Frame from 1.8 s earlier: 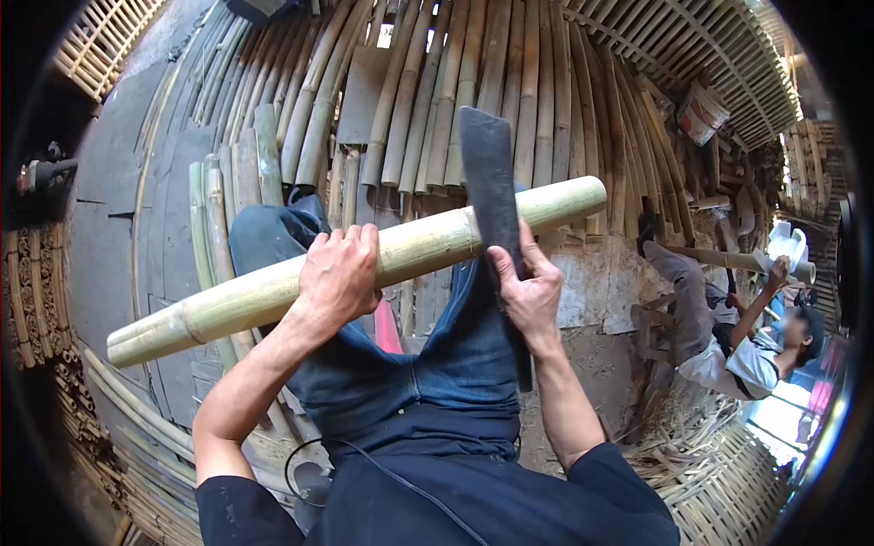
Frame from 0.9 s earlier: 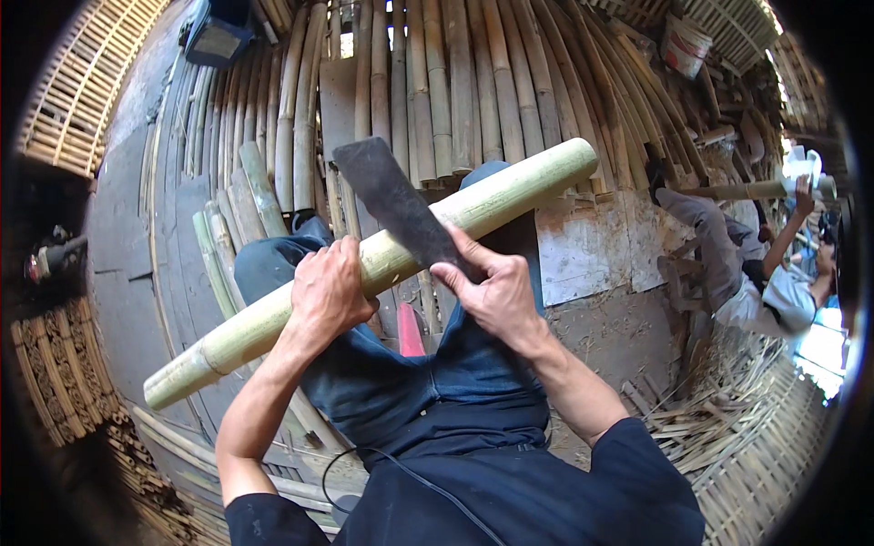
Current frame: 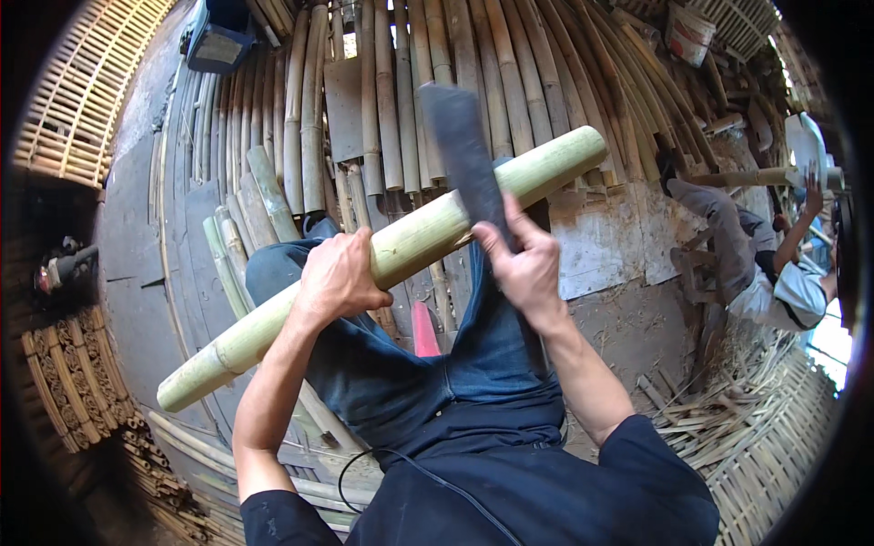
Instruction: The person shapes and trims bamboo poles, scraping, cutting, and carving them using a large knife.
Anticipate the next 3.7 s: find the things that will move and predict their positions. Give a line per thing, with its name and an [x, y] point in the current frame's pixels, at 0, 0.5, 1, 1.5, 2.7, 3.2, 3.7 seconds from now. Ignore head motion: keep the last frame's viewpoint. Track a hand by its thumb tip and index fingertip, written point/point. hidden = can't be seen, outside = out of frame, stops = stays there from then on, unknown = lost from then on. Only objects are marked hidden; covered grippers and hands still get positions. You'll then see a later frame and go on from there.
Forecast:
thick green bamboo pole: [385, 259] [381, 255] [375, 249] [375, 239] [245, 209] [222, 275] [234, 269]
large dark-bladed knife: [485, 207] [447, 233] [466, 204] [470, 223] [534, 311] [431, 216] [294, 162]
left hand: [379, 295]/[358, 257] [373, 295]/[357, 252] [367, 288]/[365, 252] [378, 269]/[352, 204] [216, 210]/[204, 211] [176, 270]/[169, 274] [208, 258]/[188, 279]
right hand: [484, 228]/[509, 188] [454, 262]/[471, 215] [466, 229]/[492, 182] [472, 238]/[484, 203] [525, 356]/[517, 338] [444, 270]/[434, 246] [322, 218]/[308, 168]

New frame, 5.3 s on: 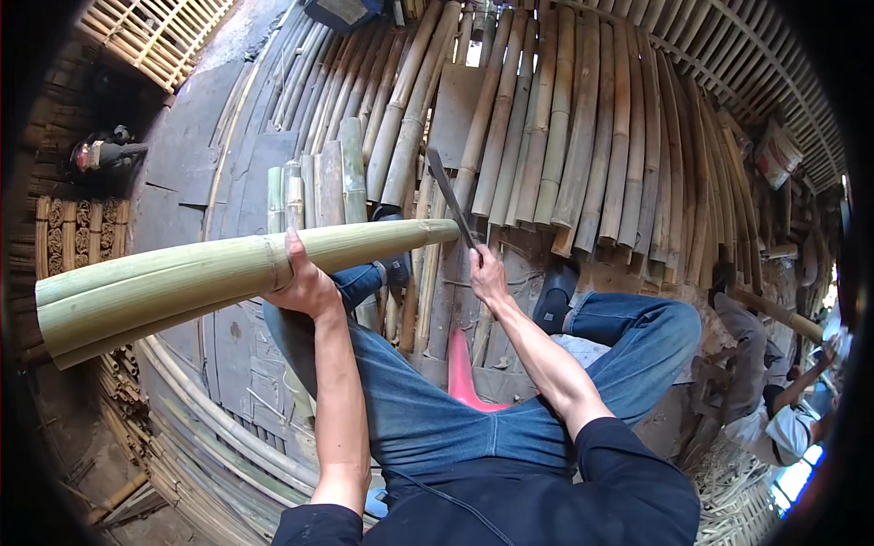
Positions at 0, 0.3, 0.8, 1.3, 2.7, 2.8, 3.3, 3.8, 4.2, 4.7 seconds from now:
thick green bamboo pole: [328, 250] [318, 251] [314, 248] [323, 247] [326, 252] [322, 250] [387, 214] [415, 261] [451, 317] [452, 348]
large dark-bladed knife: [457, 216] [433, 163] [440, 184] [426, 201] [478, 255] [485, 253] [497, 255] [522, 280] [568, 250] [677, 260]
left hand: [286, 234]/[264, 243] [280, 242]/[248, 252] [282, 247]/[259, 244] [292, 242]/[266, 240] [286, 245]/[264, 242] [285, 241]/[262, 242] [366, 209]/[348, 201] unknown
right hand: [474, 254]/[477, 254] [446, 220]/[443, 214] [450, 239]/[454, 230] [441, 246]/[444, 234] [479, 272]/[483, 273] [492, 278]/[494, 279] [498, 260]/[501, 255] [525, 263]/[530, 255] [558, 258]/[557, 263] [659, 328]/[659, 302]

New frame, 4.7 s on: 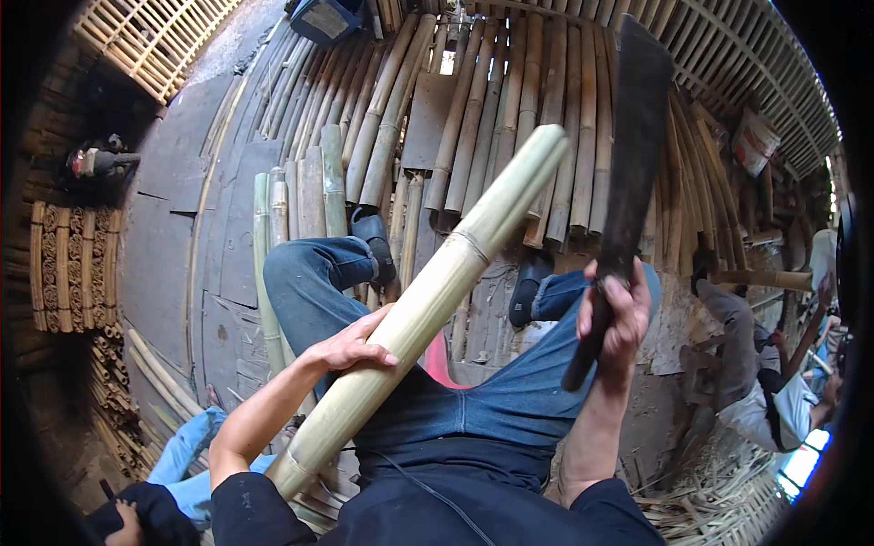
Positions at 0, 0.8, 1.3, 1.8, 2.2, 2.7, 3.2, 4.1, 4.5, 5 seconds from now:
thick green bamboo pole: [417, 317] [440, 354] [458, 349] [453, 353] [438, 357] [399, 344] [288, 236] [297, 223] [301, 228] [313, 229]
large dark-bladed knife: [625, 212] [575, 302] [568, 294] [544, 309] [578, 293] [570, 296] [513, 305] [453, 288] [428, 256] [411, 229]
left hand: [397, 356]/[413, 305] [455, 396]/[449, 320] [446, 390]/[447, 321] [446, 388]/[445, 319] [404, 454]/[427, 412] [335, 380]/[352, 343] [281, 237]/[261, 225] [273, 204]/[249, 193] [279, 201]/[238, 210] [287, 204]/[240, 215]
right hand: [615, 280]/[613, 255] [580, 322]/[582, 302] [565, 320]/[593, 270] [548, 338]/[568, 288] [568, 316]/[581, 304] [559, 324]/[572, 311] [507, 340]/[519, 270] [448, 310]/[449, 303] [439, 295]/[443, 263] [424, 252]/[424, 255]

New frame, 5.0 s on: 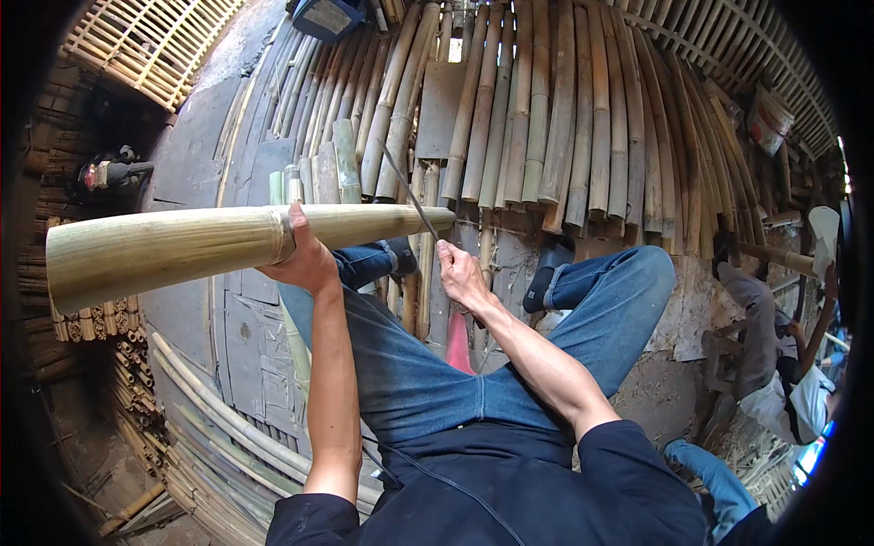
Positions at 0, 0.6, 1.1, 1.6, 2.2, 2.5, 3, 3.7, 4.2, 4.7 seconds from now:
thick green bamboo pole: [325, 228] [320, 233] [319, 237] [323, 230] [323, 221] [317, 218] [307, 230] [308, 225] [312, 229] [304, 223]
large dark-bladed knife: [426, 221] [419, 239] [454, 248] [463, 255] [459, 253] [400, 236] [420, 248] [415, 252] [464, 260] [471, 266]
left hand: [297, 206]/[253, 219] [286, 220]/[250, 229] [284, 232]/[253, 238] [293, 212]/[252, 225] [290, 198]/[243, 229] [281, 192]/[243, 231] [263, 209]/[236, 255] [280, 209]/[241, 253] [280, 211]/[236, 245] [278, 224]/[238, 226]
right hand: [440, 244]/[440, 246] [434, 256]/[435, 255] [457, 261]/[457, 273] [458, 264]/[457, 272] [456, 262]/[454, 269] [414, 261]/[416, 247] [431, 268]/[431, 264] [424, 269]/[425, 259] [458, 266]/[456, 277] [466, 282]/[468, 300]

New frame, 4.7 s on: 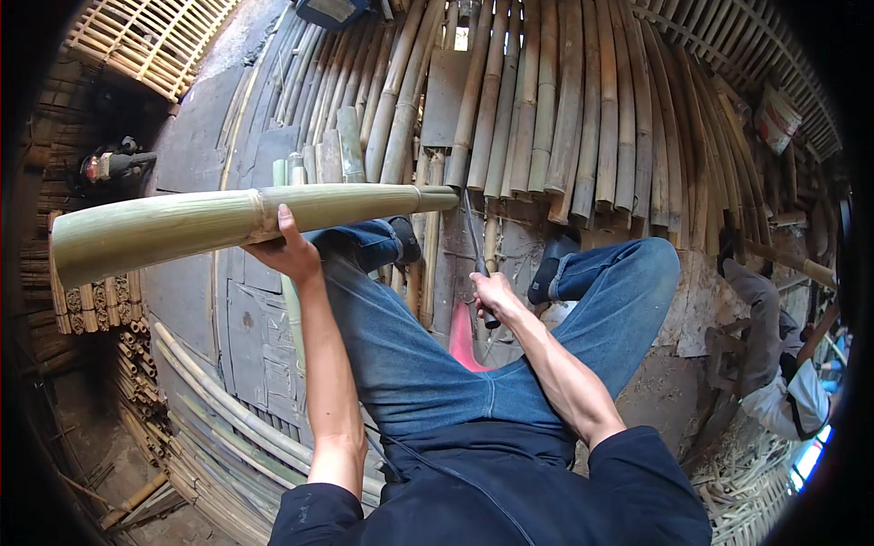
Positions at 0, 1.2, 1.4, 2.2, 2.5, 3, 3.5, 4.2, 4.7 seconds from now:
thick green bamboo pole: [307, 209] [308, 225] [308, 226] [306, 222] [310, 225] [300, 227] [314, 219] [307, 240] [306, 235]
large dark-bladed knife: [478, 255] [431, 237] [425, 236] [407, 235] [447, 231] [415, 234] [456, 231] [460, 238] [437, 234]
left hand: [281, 209]/[240, 212] [269, 224]/[249, 226] [269, 226]/[248, 228] [267, 218]/[245, 224] [267, 223]/[241, 229] [266, 222]/[243, 227] [281, 224]/[258, 217] [268, 244]/[250, 239] [266, 232]/[253, 235]
right hand: [472, 271]/[474, 290] [438, 264]/[450, 273] [437, 260]/[446, 272] [430, 268]/[442, 274] [450, 258]/[461, 269] [433, 264]/[447, 271] [462, 253]/[465, 272] [461, 257]/[469, 280] [445, 260]/[457, 269]

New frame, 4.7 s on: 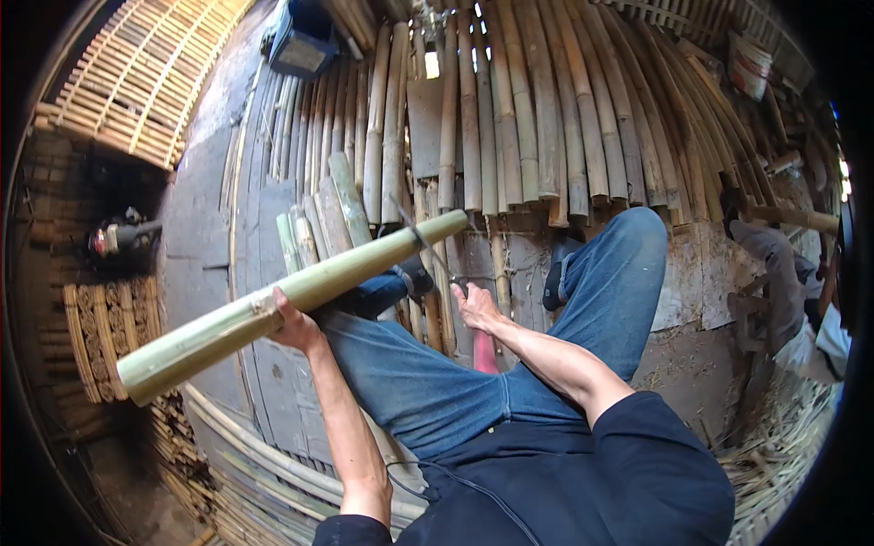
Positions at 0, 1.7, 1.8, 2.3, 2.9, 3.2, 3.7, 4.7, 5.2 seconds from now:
thick green bamboo pole: [314, 285] [316, 295] [319, 294] [315, 298] [327, 284] [355, 265] [353, 266] stops
large dark-bladed knife: [440, 262] [444, 261] [464, 257] [440, 257] [445, 290] [503, 254] [551, 278] [514, 322] [484, 328]
left hand: [276, 289]/[264, 293] [281, 301]/[268, 301] [282, 298]/[272, 299] [283, 308]/[269, 307] [279, 314]/[274, 299] [276, 299]/[267, 287] [269, 295]/[260, 299] stops
right hand: [452, 286]/[466, 292] [458, 285]/[467, 289] [473, 278]/[480, 286] [457, 276]/[469, 280] [464, 322]/[469, 303] [542, 330]/[545, 315] [564, 349]/[559, 340] [500, 330]/[506, 308] [469, 322]/[469, 291]

